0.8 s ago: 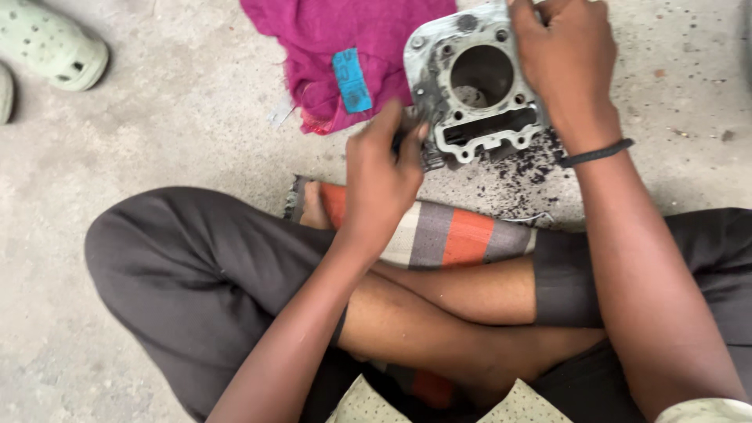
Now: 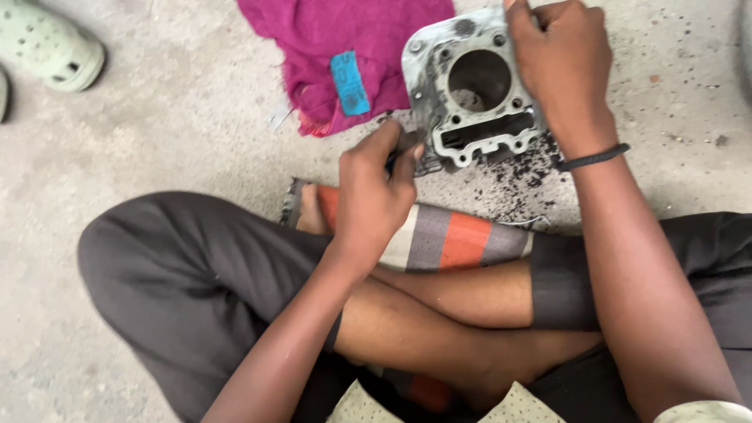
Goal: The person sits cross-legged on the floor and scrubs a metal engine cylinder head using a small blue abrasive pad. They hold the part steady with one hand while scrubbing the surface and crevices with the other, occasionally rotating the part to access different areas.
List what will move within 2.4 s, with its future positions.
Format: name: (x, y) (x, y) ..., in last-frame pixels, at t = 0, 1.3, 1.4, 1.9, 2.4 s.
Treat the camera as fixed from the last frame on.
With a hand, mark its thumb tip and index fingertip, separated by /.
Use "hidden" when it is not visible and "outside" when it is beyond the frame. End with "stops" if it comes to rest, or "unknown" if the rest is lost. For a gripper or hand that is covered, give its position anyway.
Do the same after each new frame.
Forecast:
small blue abrasive pad: (395, 159) hidden hidden hidden (396, 128)
left hand: (411, 143)/(399, 145) (390, 135)/(407, 115) (393, 159)/(416, 131) (393, 171)/(422, 140) (397, 127)/(397, 119)

